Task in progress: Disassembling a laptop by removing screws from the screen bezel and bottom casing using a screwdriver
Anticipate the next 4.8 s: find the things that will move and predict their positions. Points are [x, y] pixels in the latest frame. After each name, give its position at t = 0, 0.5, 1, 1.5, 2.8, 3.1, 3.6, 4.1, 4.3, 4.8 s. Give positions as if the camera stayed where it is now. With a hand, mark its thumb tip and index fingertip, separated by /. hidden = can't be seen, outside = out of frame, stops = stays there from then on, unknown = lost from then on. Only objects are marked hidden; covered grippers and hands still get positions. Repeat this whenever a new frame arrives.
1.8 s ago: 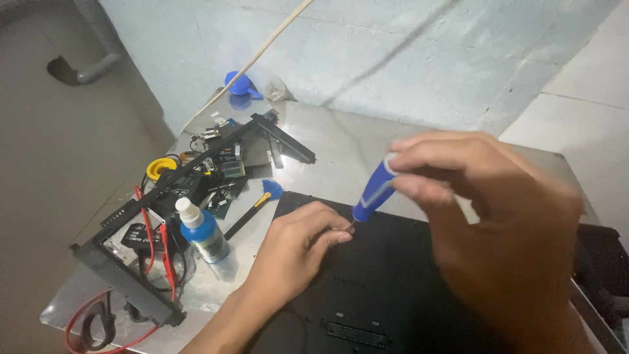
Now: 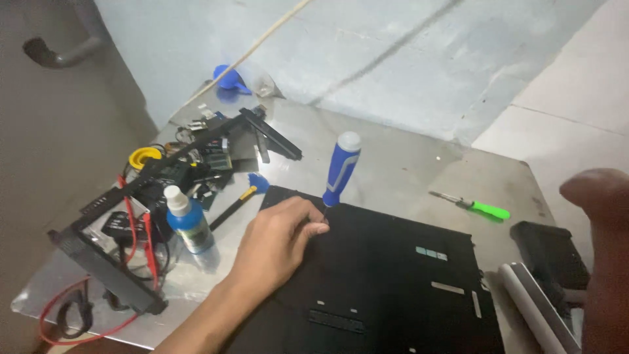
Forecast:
blue and grey screwdriver: [338, 178] [334, 177] [352, 183] [338, 193] [346, 192] [348, 186] [351, 183] [357, 177] [347, 186] [368, 189]
left hand: [323, 223]/[315, 229] [320, 221]/[313, 227] [324, 225]/[320, 229] [325, 233]/[321, 231] [327, 229]/[321, 230] [328, 229]/[321, 229] [332, 229]/[329, 226] stops

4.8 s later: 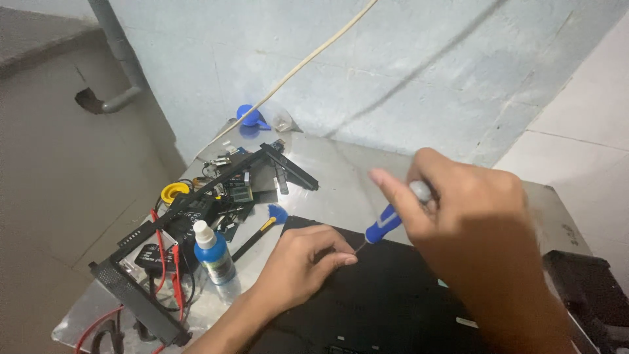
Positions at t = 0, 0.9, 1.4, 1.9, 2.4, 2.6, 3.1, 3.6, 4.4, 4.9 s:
blue and grey screwdriver: [387, 221] [372, 226] [370, 227] [370, 229] [370, 220] [367, 218] [372, 217] [363, 216] [380, 219] [379, 220]
left hand: [355, 257]/[350, 258] [353, 262]/[345, 262] [351, 263]/[344, 263] [350, 264]/[343, 265] stops
right hand: [372, 182]/[421, 209] [385, 205]/[372, 223] [411, 203]/[376, 223] [420, 215]/[376, 221] [427, 198]/[385, 221] [366, 207]/[377, 174] [375, 193]/[383, 177] [383, 200]/[364, 195] [382, 194]/[411, 209] [381, 197]/[401, 211]

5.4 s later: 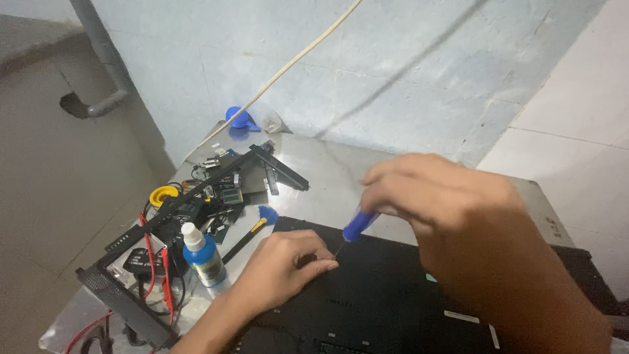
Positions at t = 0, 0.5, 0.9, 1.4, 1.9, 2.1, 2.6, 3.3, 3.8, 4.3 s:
blue and grey screwdriver: [362, 219] [359, 216] [383, 226] [364, 218] [350, 219] [348, 215] [355, 217] [360, 214] stops
right hand: [382, 190]/[367, 211] [375, 200]/[351, 202] [365, 178]/[409, 189] [373, 200]/[359, 207] [386, 194]/[349, 188] [347, 202]/[349, 184] [355, 185]/[373, 188] [399, 196]/[370, 198] [377, 192]/[379, 218] [367, 188]/[385, 202]

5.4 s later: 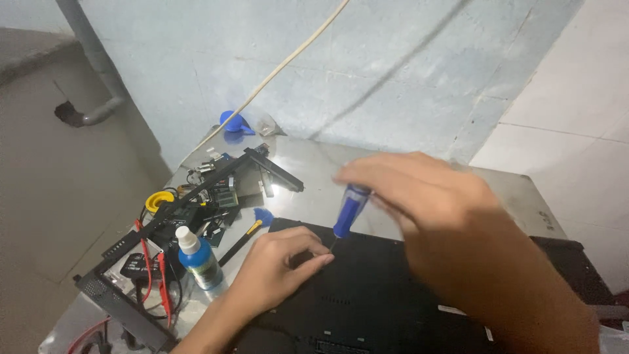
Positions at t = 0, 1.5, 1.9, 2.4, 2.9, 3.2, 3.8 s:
blue and grey screwdriver: [349, 212] [348, 220] [355, 203] [392, 179] [368, 194] [348, 208] [344, 211]
left hand: [332, 258]/[327, 259] [332, 261]/[328, 261] [325, 264]/[326, 256] [320, 268]/[312, 267] [322, 257]/[321, 254] [329, 259]/[330, 256] [329, 255]/[329, 255]
right hand: [387, 196]/[346, 175] [356, 215]/[330, 188] [360, 180]/[353, 163] [408, 145]/[405, 130] [373, 168]/[376, 153] [345, 181]/[353, 174] [336, 184]/[343, 181]

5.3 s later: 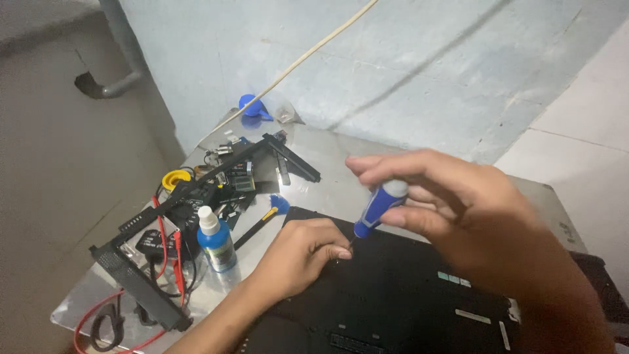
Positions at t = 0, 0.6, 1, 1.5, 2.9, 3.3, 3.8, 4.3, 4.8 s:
blue and grey screwdriver: [374, 210] [368, 198] [378, 210] [380, 209] [363, 210] [353, 205] [350, 207] [368, 200] [357, 203]
left hand: [351, 249]/[348, 256] [349, 248]/[347, 253] [348, 249]/[348, 255] [347, 250]/[347, 258] [333, 261]/[322, 258] [330, 269]/[323, 261] [354, 239]/[350, 188] [391, 189]/[406, 180] [391, 167]/[368, 171]
right hand: [383, 222]/[362, 187] [384, 199]/[371, 160] [379, 191]/[395, 176] [400, 196]/[393, 181] [365, 186]/[417, 193] [350, 174]/[375, 198] [349, 172]/[383, 190] [372, 225]/[374, 190] [347, 246]/[346, 251]

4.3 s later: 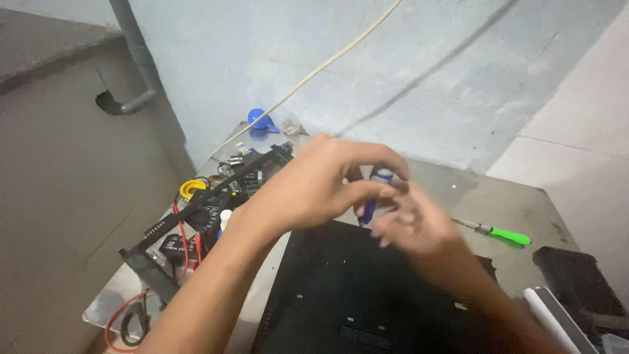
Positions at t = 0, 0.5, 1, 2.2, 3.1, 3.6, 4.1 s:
left hand: [392, 190]/[404, 182] [390, 171]/[371, 175] [392, 171]/[399, 179] [395, 175]/[388, 151] [400, 176]/[406, 185] [404, 181]/[408, 172] [391, 172]/[388, 178]
right hand: [375, 225]/[376, 193] [353, 246]/[352, 251] [357, 247]/[366, 260] [349, 248]/[360, 254] [361, 255]/[371, 262] [359, 246]/[355, 233] [347, 247]/[363, 257]

